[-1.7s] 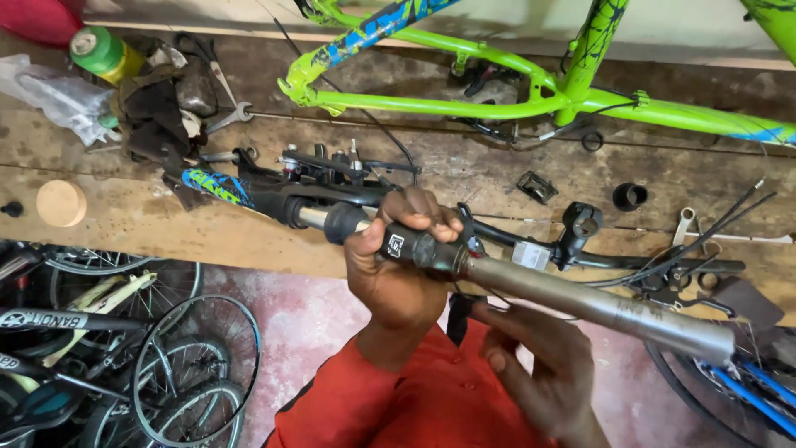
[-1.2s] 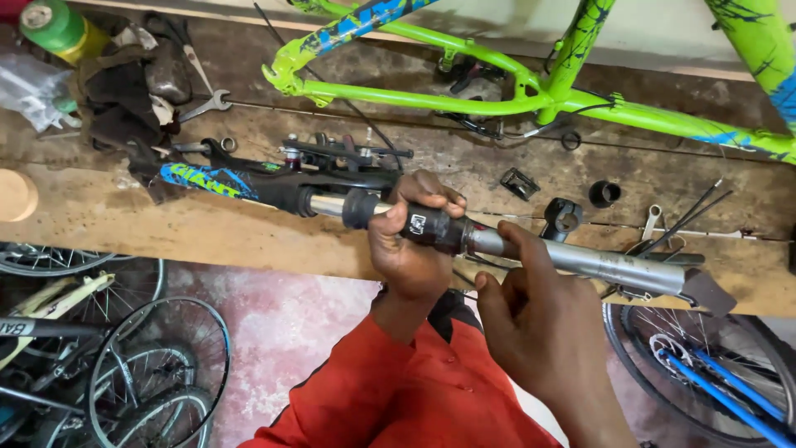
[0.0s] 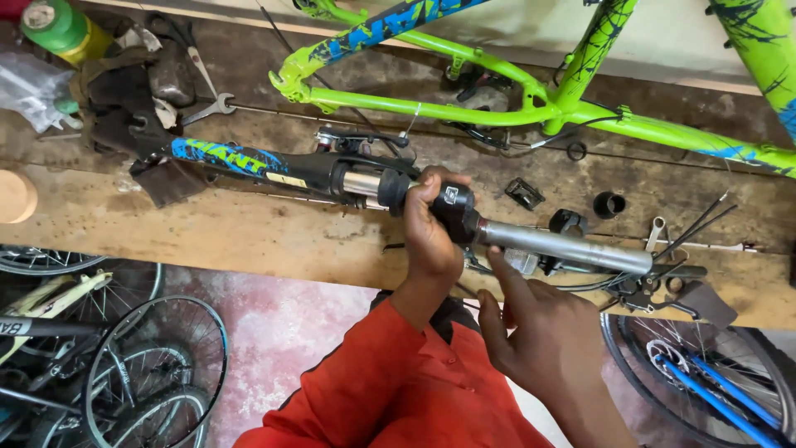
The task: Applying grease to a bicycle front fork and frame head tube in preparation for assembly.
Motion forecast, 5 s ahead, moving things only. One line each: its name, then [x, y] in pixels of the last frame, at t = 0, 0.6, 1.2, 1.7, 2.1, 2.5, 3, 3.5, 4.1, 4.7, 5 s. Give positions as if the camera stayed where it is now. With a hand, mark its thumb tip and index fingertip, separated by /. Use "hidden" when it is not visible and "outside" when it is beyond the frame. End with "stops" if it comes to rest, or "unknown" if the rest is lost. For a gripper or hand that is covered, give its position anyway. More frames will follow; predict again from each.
black bicycle suspension fork with silver steerer tube: [392, 193] [395, 171] stops
left hand: [431, 184]/[453, 185] [441, 139]/[470, 150] [443, 139]/[462, 142] [514, 207]/[481, 192] outside outside outside outside outside outside outside
right hand: [485, 297]/[489, 251] [473, 280]/[498, 224] [520, 283]/[561, 221] [630, 310]/[677, 249] outside outside outside unknown

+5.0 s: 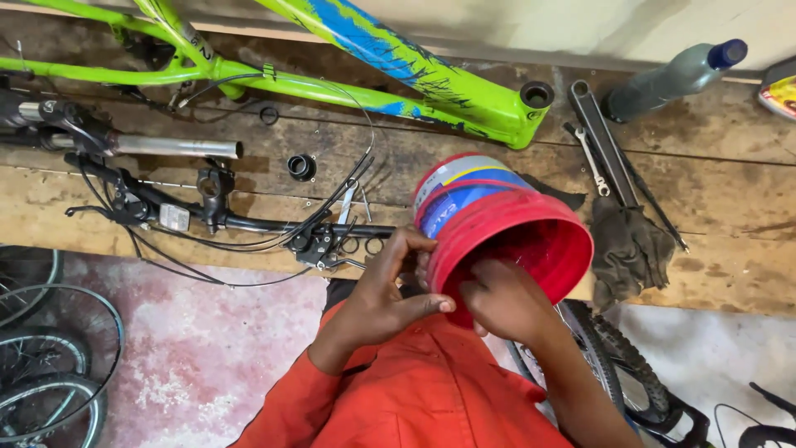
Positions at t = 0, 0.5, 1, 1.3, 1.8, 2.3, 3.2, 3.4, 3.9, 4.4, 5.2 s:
black bicycle suspension fork with silver steerer tube: [50, 127] [50, 127] [50, 127] [50, 127] [50, 127] [50, 127] [46, 129] [50, 128] outside outside outside
red grease bucket with blue label: [501, 236] [501, 239] [509, 228] [490, 190] [469, 194] stops
left hand: [450, 305]/[437, 248] [446, 308]/[435, 255] [441, 281]/[431, 231] [409, 220]/[401, 188] [271, 230]/[290, 215] [36, 232]/[83, 220] [86, 161]/[89, 139] [91, 160]/[106, 147] outside/[22, 131] outside outside
right hand: [459, 290]/[462, 313] [470, 291]/[471, 322] [504, 294]/[475, 271] [502, 330]/[484, 284] [289, 347]/[276, 279] [23, 322]/[23, 260] outside outside outside outside outside

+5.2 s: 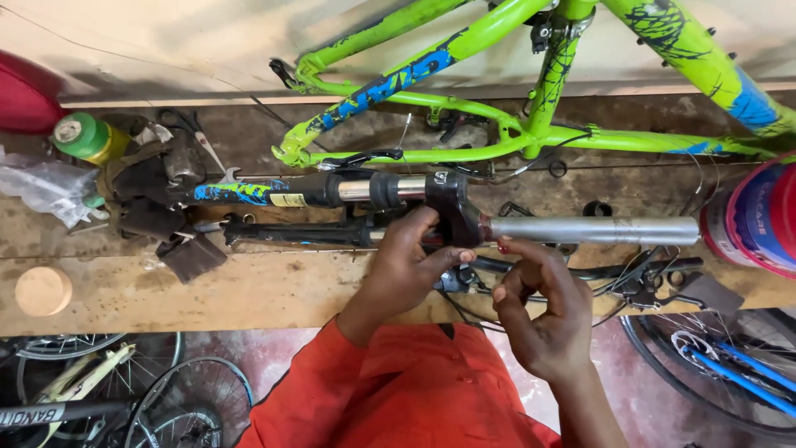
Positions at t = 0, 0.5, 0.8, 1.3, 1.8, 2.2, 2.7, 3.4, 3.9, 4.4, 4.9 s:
black bicycle suspension fork with silver steerer tube: [388, 209] [387, 193] [382, 190] [381, 189] [379, 181] [374, 173] [379, 171] [382, 173] [380, 171] [381, 174] [384, 181]
left hand: [473, 250]/[470, 223] [455, 225]/[467, 196] [445, 210]/[463, 189] [445, 211]/[460, 184] [434, 198]/[453, 186] [418, 177]/[422, 202] [425, 175]/[435, 192] [431, 174]/[429, 197] [428, 174]/[422, 198] [430, 178]/[433, 194] [442, 187]/[447, 178]
right hand: [502, 286]/[504, 248] [491, 294]/[501, 246] [479, 278]/[485, 226] [481, 271]/[479, 235] [487, 289]/[495, 234] [459, 281]/[473, 213] [472, 288]/[492, 217] [457, 279]/[480, 203] [496, 260]/[499, 210] [512, 260]/[543, 228] [507, 285]/[555, 264]

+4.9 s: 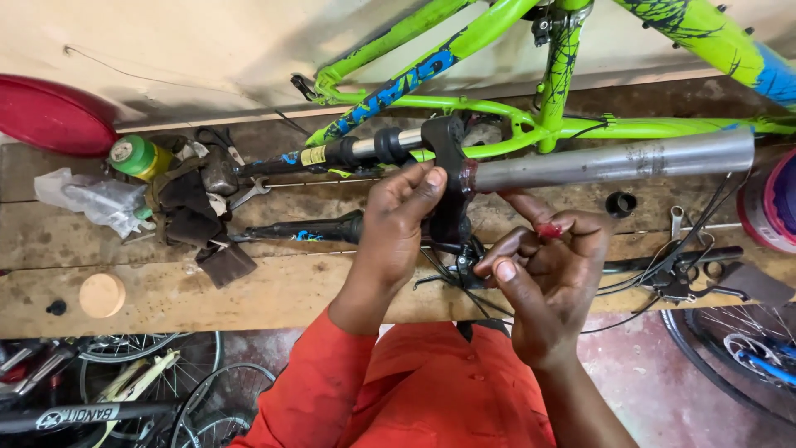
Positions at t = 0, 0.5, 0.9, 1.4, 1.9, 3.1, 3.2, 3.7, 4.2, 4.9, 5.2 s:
black bicycle suspension fork with silver steerer tube: [389, 174] [404, 183] [412, 193] [417, 201] [417, 204] [406, 217] [412, 217] [425, 212] [431, 217] stops
red grease bucket with blue label: [770, 202] [770, 202] [770, 202] [770, 202] [770, 202] [770, 202] [770, 202] [770, 202] [770, 202] outside outside
left hand: [442, 176]/[449, 169] [467, 185]/[482, 173] [476, 197]/[488, 180] [484, 208]/[492, 194] [485, 209]/[493, 195] [487, 220]/[472, 204] [491, 220]/[477, 204] [527, 225]/[500, 205] [736, 236]/[707, 222] outside outside
right hand: [503, 261]/[549, 239] [544, 266]/[572, 244] [556, 298]/[601, 273] [521, 309]/[562, 289] [538, 295]/[546, 264] outside outside outside outside outside outside

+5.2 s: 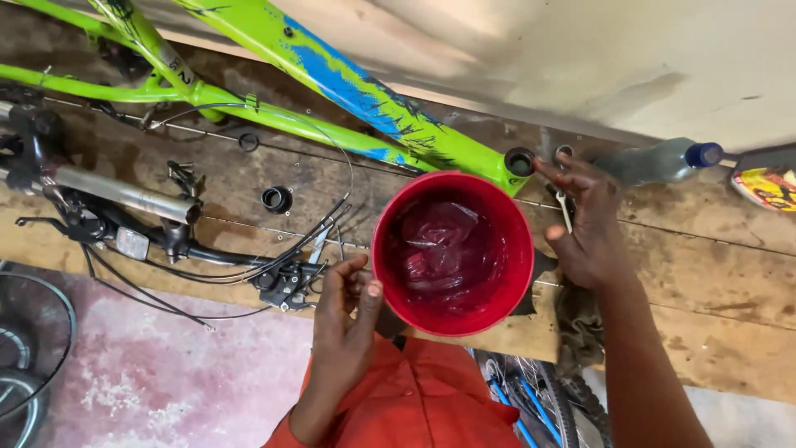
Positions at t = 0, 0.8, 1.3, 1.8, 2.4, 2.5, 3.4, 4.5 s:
red grease bucket with blue label: [453, 254] [447, 249] [448, 250] [447, 249] [469, 227] [476, 220] [482, 204] [455, 218]
left hand: [374, 283]/[364, 259] [375, 281]/[373, 260] [370, 279]/[369, 258] [368, 276]/[370, 256] [434, 276]/[401, 265] [453, 269]/[413, 259] [475, 260]/[432, 253] [455, 317]/[409, 298]
right hand: [553, 230]/[556, 177] [548, 230]/[536, 165] [550, 218]/[514, 174] [589, 232]/[534, 189] [496, 431]/[489, 319] [495, 446]/[495, 334] outside/[563, 349] [476, 374]/[503, 313]

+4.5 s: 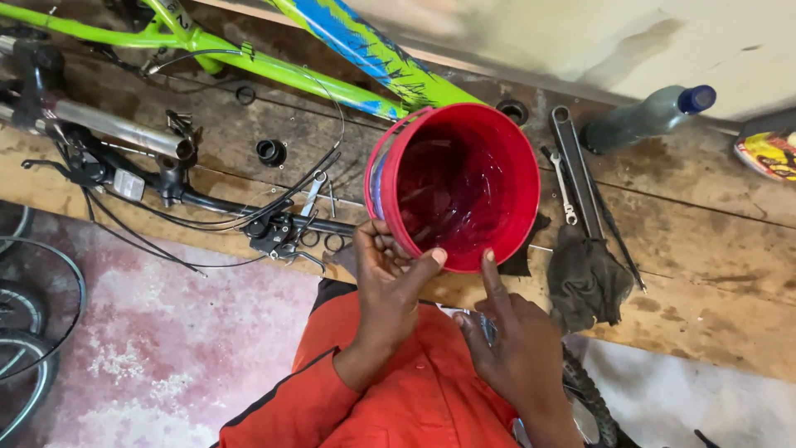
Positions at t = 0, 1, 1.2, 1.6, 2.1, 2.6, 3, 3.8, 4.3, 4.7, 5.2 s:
red grease bucket with blue label: [454, 188] [461, 183] [458, 180] [462, 173] [471, 165] [501, 201] [588, 239] outside [761, 221] stops
black rag: [522, 255] [522, 255] [522, 255] [522, 255] [522, 255] hidden hidden [551, 257] [546, 272] [572, 300] [466, 261]
left hand: [438, 250]/[394, 234] [445, 248]/[403, 234] [440, 242]/[397, 230] [450, 234]/[404, 223] [475, 225]/[426, 215] [468, 256]/[428, 243] [550, 288]/[509, 255] [515, 257]/[502, 219] [519, 253]/[504, 246] [497, 221]/[513, 223] [439, 219]/[448, 221]
right hand: [459, 316]/[488, 254] [563, 314]/[499, 233] [491, 330]/[494, 249] [492, 320]/[521, 254] [485, 335]/[491, 296] [577, 288]/[570, 271] [650, 324]/[664, 307] outside [774, 307]/[764, 317] [549, 309]/[607, 231] [447, 381]/[459, 250]

